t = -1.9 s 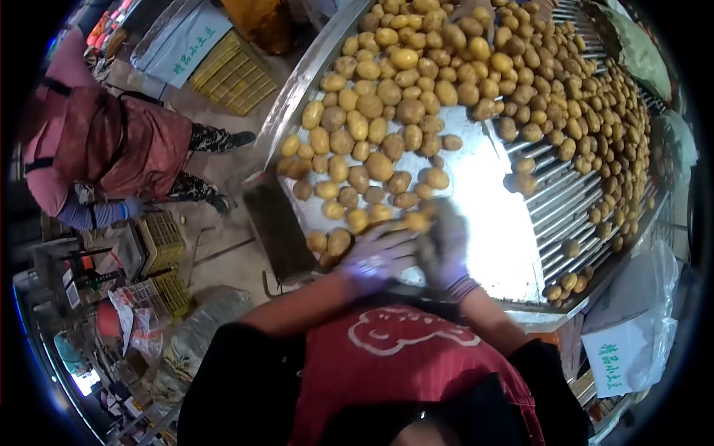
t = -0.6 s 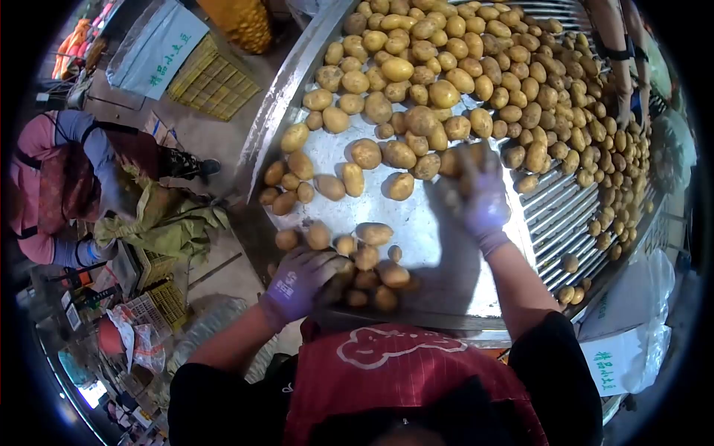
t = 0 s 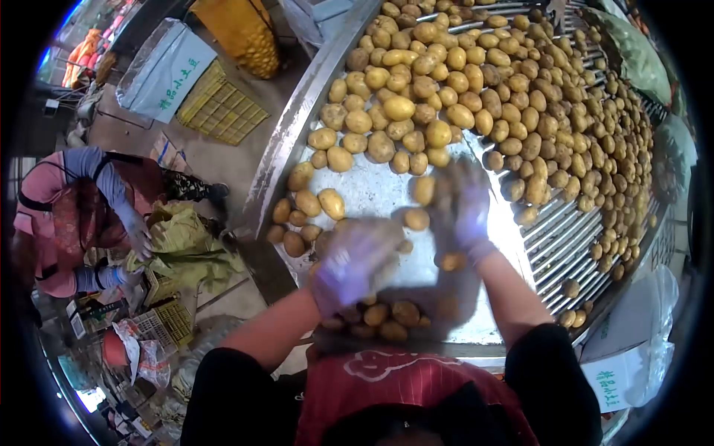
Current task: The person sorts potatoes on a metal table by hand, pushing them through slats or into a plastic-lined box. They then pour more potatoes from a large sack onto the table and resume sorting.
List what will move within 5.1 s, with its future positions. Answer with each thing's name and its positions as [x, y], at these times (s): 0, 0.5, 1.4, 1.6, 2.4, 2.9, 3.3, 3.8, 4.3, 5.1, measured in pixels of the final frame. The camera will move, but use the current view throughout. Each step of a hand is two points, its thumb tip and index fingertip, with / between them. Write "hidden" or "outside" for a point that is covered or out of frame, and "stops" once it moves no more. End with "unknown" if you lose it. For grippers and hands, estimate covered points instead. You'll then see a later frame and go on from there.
white cardboard box with plastic liner: [628, 342] [628, 342] [628, 342] [628, 342] [628, 342] [628, 342] [622, 350] [637, 360] [622, 376] [637, 368]
handful of large potatoes: hidden hidden [332, 277] [344, 273] [319, 291] [357, 316] [423, 272] hidden [625, 409] [625, 409]
left hand: [391, 260]/[401, 235] [410, 243]/[414, 215] [350, 263]/[338, 237] [367, 269]/[360, 243] [319, 297]/[300, 250] [388, 362]/[377, 313] [458, 303]/[452, 260] unknown
right hand: [444, 195]/[451, 168] [366, 120]/[368, 103] [532, 159]/[547, 144] [518, 148]/[525, 128] [339, 146]/[333, 137] unknown

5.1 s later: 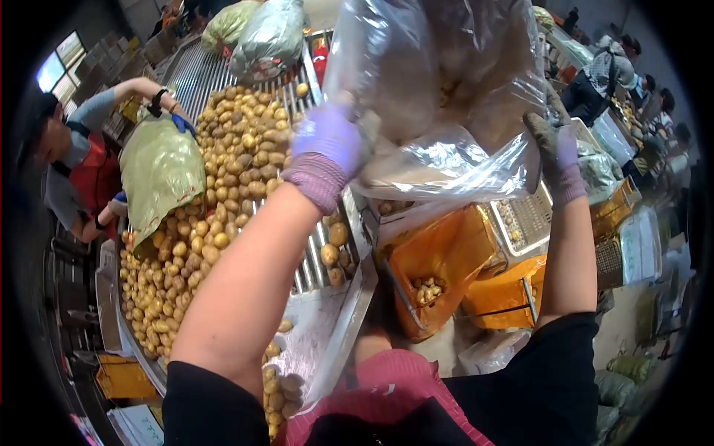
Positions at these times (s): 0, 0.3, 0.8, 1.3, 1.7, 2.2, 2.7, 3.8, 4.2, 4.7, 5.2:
white cardboard box with plastic liner: [437, 95] [435, 117] stops
left hand: [367, 117]/[354, 103] [315, 353]/[309, 332] [302, 425]/[289, 416] outside/[255, 440] [277, 420]/[263, 411] [258, 422]/[241, 413] [275, 412]/[257, 401] [233, 411]/[221, 401] [284, 427]/[274, 418] [185, 381]/[170, 377] [259, 427]/[245, 417]
right hand: [528, 117]/[531, 91] [495, 174]/[503, 154] [281, 369]/[264, 352] [295, 425]/[281, 414] [233, 361]/[222, 342] [236, 298]/[230, 286] [332, 259]/[324, 239] [258, 328]/[244, 304] [235, 398]/[218, 392] [236, 400]/[214, 394] [222, 370]/[213, 363]

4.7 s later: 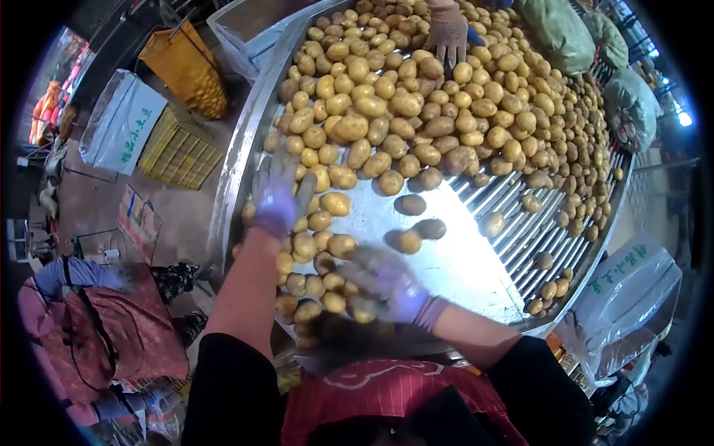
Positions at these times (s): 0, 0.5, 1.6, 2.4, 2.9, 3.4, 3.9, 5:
brown potato: hidden hidden hidden [408, 188] [625, 370] hidden hidden hidden
left hand: [308, 180]/[296, 151] [332, 327]/[333, 304] [463, 189]/[473, 167] [354, 318]/[364, 299] [338, 323]/[338, 307] [344, 327]/[353, 313] [341, 337]/[347, 318] [303, 321]/[297, 299]
right hand: [362, 287]/[348, 254] [377, 234]/[378, 214] [634, 333]/[641, 334] [396, 238]/[384, 218] [620, 348]/[632, 348] [560, 251]/[581, 238] [431, 302]/[439, 270] [391, 169]/[395, 137]

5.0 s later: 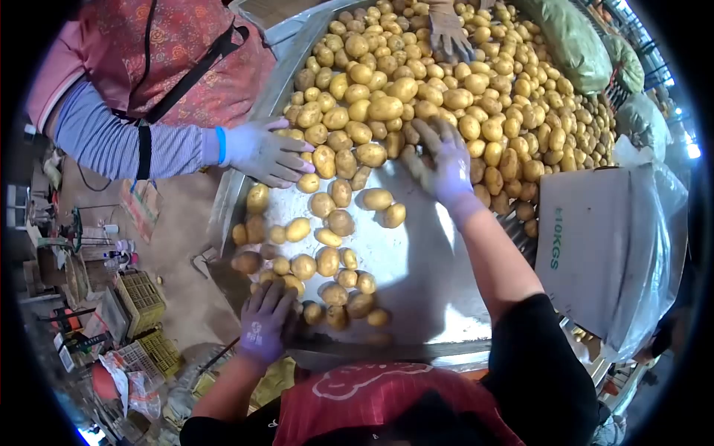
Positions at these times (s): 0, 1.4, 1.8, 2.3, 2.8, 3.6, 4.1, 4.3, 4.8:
white cardboard box with plastic liner: [608, 251] [608, 251] [635, 250] [643, 291] [657, 349] [585, 333] stops
dark brown potato: hidden [475, 289] [475, 289] [475, 289] [475, 289] [475, 289] [365, 343] [375, 332] [364, 332]
left hand: [297, 312]/[293, 289] [366, 341]/[375, 340] [357, 359]/[363, 350] [520, 304]/[521, 299] [619, 341]/[629, 322] [444, 374]/[444, 354] [310, 342]/[308, 324] [275, 318]/[266, 299] [315, 331]/[319, 309]

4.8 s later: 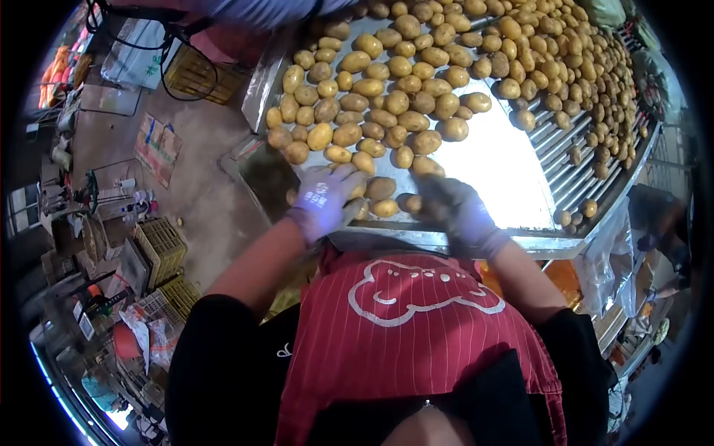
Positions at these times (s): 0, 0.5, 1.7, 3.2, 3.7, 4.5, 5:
dark brown potato: [411, 204] [495, 203] hidden hidden hidden hidden hidden
left hand: [357, 206]/[362, 177] [450, 192]/[452, 161] [307, 177]/[307, 146] [364, 197]/[366, 160] [300, 138]/[295, 114] [283, 149]/[284, 137] [409, 169]/[414, 138]
right hand: [426, 204]/[423, 178] [504, 199]/[491, 179] [463, 81]/[471, 58] [471, 198]/[475, 153] [471, 106]/[468, 88] [552, 192]/[561, 172] [608, 197]/[626, 185]

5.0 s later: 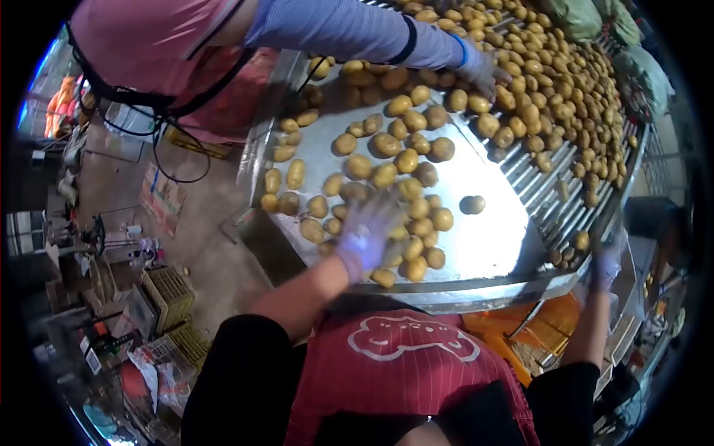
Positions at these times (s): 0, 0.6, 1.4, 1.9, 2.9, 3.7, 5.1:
left hand: [393, 235]/[396, 206] [323, 139]/[317, 131] [408, 276]/[417, 247] [293, 218]/[290, 199] [334, 148]/[328, 121] [333, 238]/[330, 211] [393, 260]/[409, 241]
right hand: [598, 226]/[615, 209] [483, 113]/[494, 93] [454, 245]/[456, 226] [422, 271]/[417, 245] [529, 138]/[548, 132] [381, 265]/[369, 234] [489, 154]/[487, 135]

